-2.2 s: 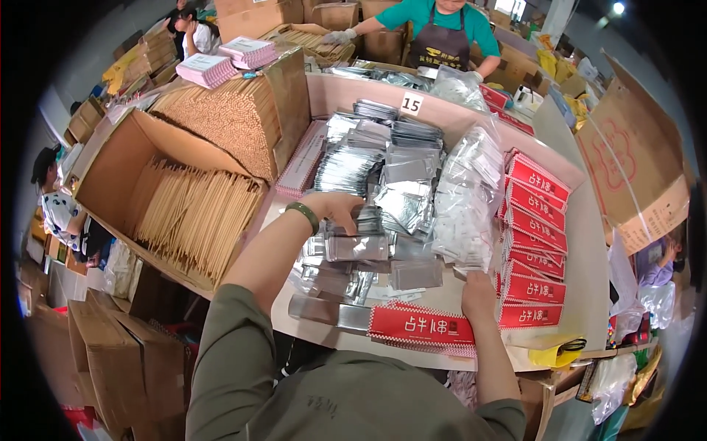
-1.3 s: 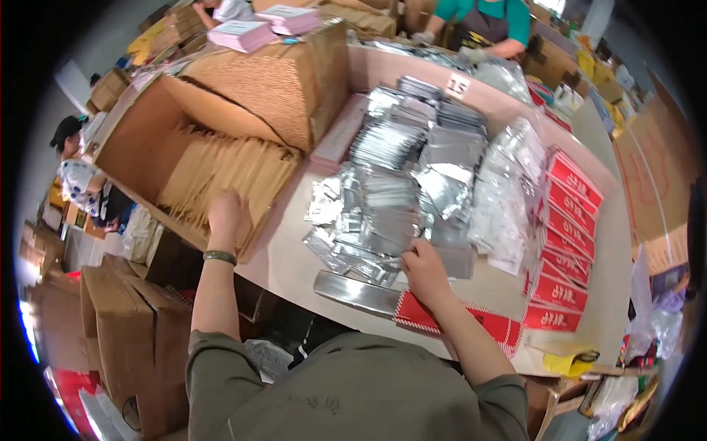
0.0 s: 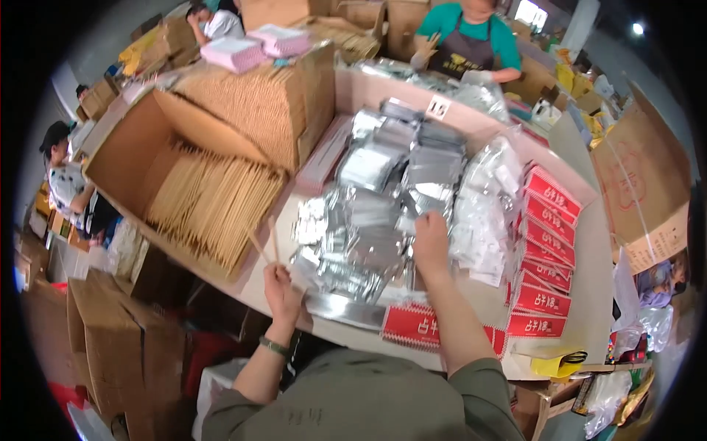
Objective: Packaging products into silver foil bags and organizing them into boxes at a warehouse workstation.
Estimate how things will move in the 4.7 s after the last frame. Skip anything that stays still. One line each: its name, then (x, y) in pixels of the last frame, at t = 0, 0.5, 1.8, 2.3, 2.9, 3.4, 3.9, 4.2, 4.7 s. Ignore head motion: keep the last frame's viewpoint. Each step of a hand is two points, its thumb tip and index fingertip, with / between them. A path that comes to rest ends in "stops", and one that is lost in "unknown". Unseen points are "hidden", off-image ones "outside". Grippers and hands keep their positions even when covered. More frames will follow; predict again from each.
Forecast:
metal guide scoop: (345, 311) (345, 311) (353, 283) (392, 308) (363, 313) (344, 311) stops
pair of wooden chopsticks: (266, 247) (338, 277) hidden hidden hidden hidden hidden hidden hidden
pair of wooden chopsticks: hidden hidden hidden hidden hidden hidden (243, 194) (305, 228) (261, 230)
red paper sleeve: (435, 330) (435, 330) (525, 327) (541, 309) (541, 309) hidden hidden hidden hidden
red paper sleeve: hidden hidden (442, 327) (467, 325) (455, 323) (441, 329) stops
silver foil packet: (362, 275) (348, 306) hidden hidden hidden hidden hidden hidden hidden
white toothpick packet: hidden hidden hidden hidden hidden (424, 252) (373, 244) (373, 246) (380, 247)
left hand: (278, 270)/(285, 271) (307, 284)/(304, 301) (327, 310)/(321, 292) (366, 335)/(365, 318) (350, 326)/(364, 292) (219, 223)/(218, 225) (236, 229)/(237, 224) (303, 270)/(308, 267) (277, 268)/(283, 269)
right hand: (420, 225)/(419, 222) (378, 315)/(380, 307) (446, 291)/(451, 289) (400, 328)/(410, 314) (388, 313)/(392, 310) (427, 261)/(430, 259) (383, 255)/(384, 249) (385, 249)/(389, 246) (389, 246)/(396, 246)

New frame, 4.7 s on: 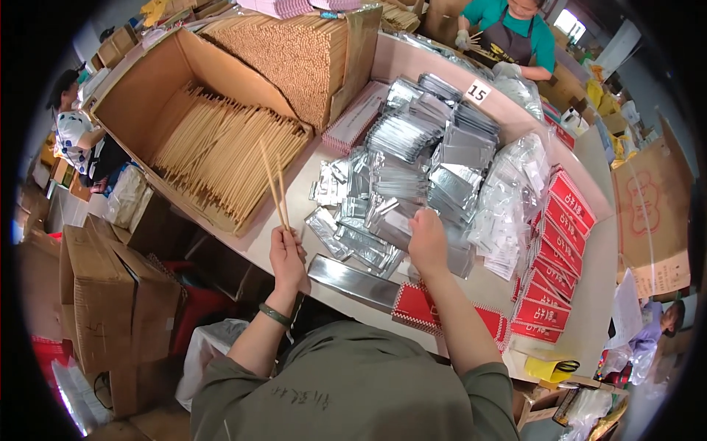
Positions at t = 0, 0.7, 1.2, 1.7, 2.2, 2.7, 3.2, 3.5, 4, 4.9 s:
metal guide scoop: (355, 283) (355, 283) (348, 270) (404, 291) (395, 275) (381, 300) (358, 283) stops
pair of wooden chopsticks: (275, 190) (362, 292) hidden hidden hidden hidden hidden hidden hidden hidden
red paper sleeve: (451, 315) (448, 308) (456, 316) (547, 308) (547, 308) (547, 308) hidden hidden hidden hidden
red paper sleeve: hidden hidden hidden (434, 314) (469, 312) (458, 315) (447, 317) stops
silver foil packet: (394, 226) (368, 290) hidden hidden hidden hidden hidden hidden hidden hidden
left hand: (288, 231)/(294, 233) (339, 287)/(341, 280) (377, 306)/(375, 275) (378, 329)/(382, 302) (361, 291)/(355, 271) (357, 307)/(381, 273) (241, 181)/(233, 185) (233, 176)/(232, 168) (212, 174)/(211, 173) (301, 243)/(308, 247)
right hand: (408, 223)/(415, 224) (388, 319)/(401, 303) (388, 309)/(390, 294) (428, 328)/(439, 300) (412, 297)/(423, 304) (381, 285)/(384, 287) (411, 274)/(412, 274) (413, 260)/(410, 258) (418, 262)/(420, 258) (366, 243)/(370, 237)

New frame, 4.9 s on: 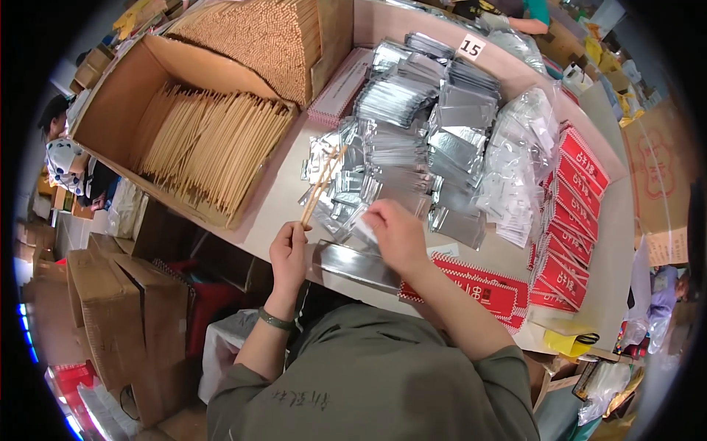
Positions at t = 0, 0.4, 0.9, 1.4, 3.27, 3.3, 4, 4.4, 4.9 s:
metal guide scoop: (358, 266) (358, 266) (358, 266) (398, 248) (366, 270) stops
pair of wooden chopsticks: (320, 187) (347, 271) (394, 261) hidden hidden hidden hidden hidden hidden
pair of wooden chopsticks: hidden hidden hidden hidden hidden hidden hidden (318, 192) (362, 211)
red paper sleeve: (462, 289) (464, 291) (463, 294) (563, 282) stops
silver foil packet: (359, 224) (368, 270) hidden hidden hidden hidden hidden hidden hidden
white toothpick packet: hidden (441, 251) (441, 251) (441, 251) (433, 247) (434, 245) (428, 240) (435, 235) (443, 239)
left hand: (299, 226)/(307, 230) (308, 258)/(303, 258) (386, 269)/(385, 259) (368, 285)/(355, 266) (240, 172)/(232, 159) (226, 164)/(218, 154) (215, 166)/(212, 166) (302, 231)/(303, 225) (322, 243)/(325, 234)
right hand: (367, 220)/(371, 212) (403, 289)/(413, 273) (402, 290)/(409, 271) (498, 258)/(506, 251) (444, 251)/(449, 245) (446, 251)/(451, 246) (432, 260)/(441, 250) (446, 246)/(447, 239) (456, 248)/(463, 244)

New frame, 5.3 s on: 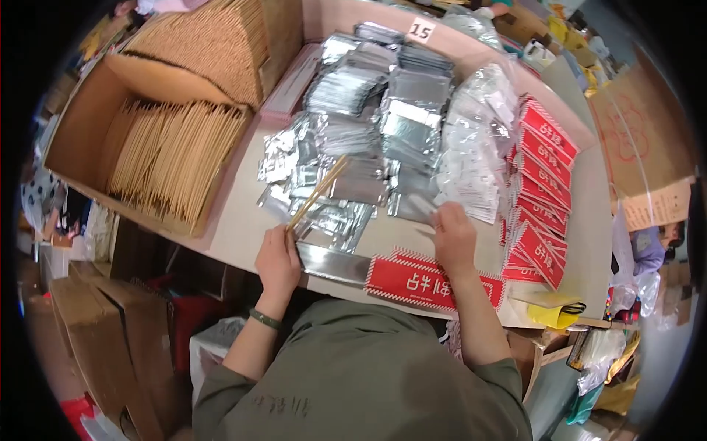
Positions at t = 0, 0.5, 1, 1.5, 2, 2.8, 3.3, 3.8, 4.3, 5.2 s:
metal guide scoop: (329, 263) (329, 263) (329, 263) (353, 257) (428, 288) (344, 264) (322, 270) (322, 270) (322, 270) (336, 260)
pair of wooden chopsticks: (316, 195) (317, 258) (337, 251) hidden hidden hidden hidden hidden hidden hidden
red paper sleeve: (426, 284) (439, 282) (429, 282) (472, 259) (535, 273) stops
red paper sleeve: hidden hidden hidden hidden (467, 284) (433, 277) (433, 277) (433, 277) (433, 277) (443, 275)
silver foil packet: (414, 207) (339, 260) hidden hidden hidden hidden hidden hidden hidden hidden
left hand: (289, 234)/(288, 228) (273, 250)/(267, 255) (316, 249)/(311, 241) (330, 270)/(320, 250) (384, 314)/(395, 283) (335, 278)/(341, 236) (209, 177)/(208, 177) (185, 174)/(185, 168) (271, 247)/(271, 247) (328, 272)/(328, 241)
right hand: (435, 217)/(438, 212) (372, 286)/(379, 263) (360, 285)/(364, 260) (385, 271)/(393, 264) (389, 274)/(395, 257) (406, 231)/(408, 229) (419, 218)/(421, 218) (401, 226)/(400, 216) (354, 277)/(357, 263) (362, 275)/(358, 268)

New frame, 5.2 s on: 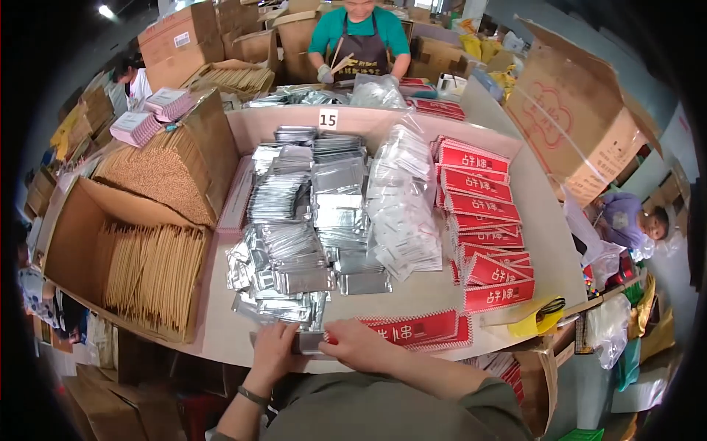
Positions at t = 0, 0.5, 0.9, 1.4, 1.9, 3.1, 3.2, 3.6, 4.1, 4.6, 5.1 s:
metal guide scoop: (305, 343) (400, 364) (323, 335) (298, 343) (298, 343) (298, 343) (298, 343) (294, 350) (386, 364) (318, 341) (314, 343)
red paper sleeve: (400, 332) (502, 298) (502, 298) (502, 298) (502, 298) (502, 298) (502, 298) (502, 298) hidden hidden hidden
red paper sleeve: hidden (417, 332) (407, 328) (386, 329) (386, 329) (388, 339) (390, 338) (397, 334) (502, 298) stops
red paper sleeve: hidden hidden hidden hidden hidden hidden hidden hidden (405, 330) (398, 329) (392, 336)
left hand: (306, 354)/(297, 328) (367, 390)/(377, 356) (307, 357)/(296, 335) (282, 334)/(275, 308) (181, 296)/(178, 294) (286, 342)/(281, 336) (284, 338)/(280, 330) (295, 360)/(288, 342) (353, 381)/(356, 352) (299, 365)/(289, 341) (315, 360)/(311, 327)
right hand: (331, 351)/(326, 345) (358, 351)/(361, 336) (351, 329)/(360, 332) (398, 254)/(404, 250) (322, 291)/(323, 287) (331, 356)/(329, 340) (331, 353)/(331, 342) (326, 361)/(325, 359) (359, 354)/(358, 334) (345, 339)/(356, 341) (355, 305)/(361, 302)

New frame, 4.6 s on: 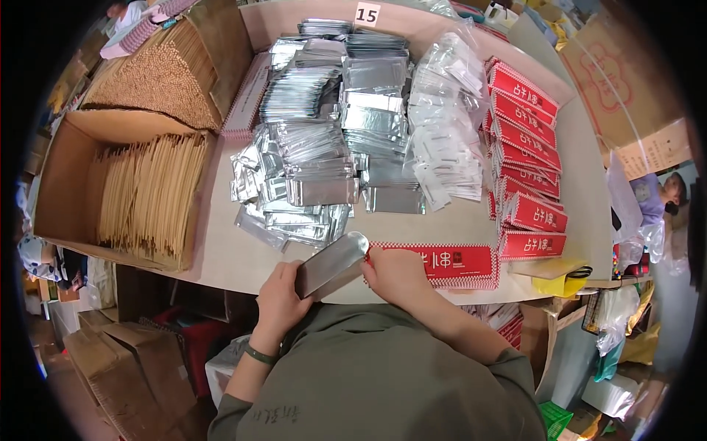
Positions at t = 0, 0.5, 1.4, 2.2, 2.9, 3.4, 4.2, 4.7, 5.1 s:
metal guide scoop: (333, 265) (329, 268) (306, 268) (306, 268) (306, 268) (306, 268) (319, 232) (352, 255) (340, 267)
pair of wooden chopsticks: hidden hidden hidden (238, 202) (286, 260) hidden hidden hidden hidden
red paper sleeve: (433, 262) (425, 270) (425, 270) (425, 270) (425, 270) (421, 271) (534, 224) (535, 241) (535, 241)
silver foil packet: hidden hidden (392, 201) (351, 234) (309, 269) hidden hidden hidden hidden
left hand: (310, 293)/(300, 264) (328, 287)/(327, 250) (170, 210)/(168, 210) (233, 257)/(231, 250) (246, 280)/(245, 280) (314, 265)/(306, 260) (315, 269)/(293, 253) (340, 289)/(336, 267) (321, 288)/(311, 257)
right hand: (365, 264)/(376, 268) (378, 226)/(385, 222) (422, 201)/(423, 200) (321, 201)/(324, 191) (336, 272)/(340, 254) (355, 287)/(361, 269) (443, 215)/(451, 213) (373, 272)/(388, 255) (371, 260)/(379, 260)

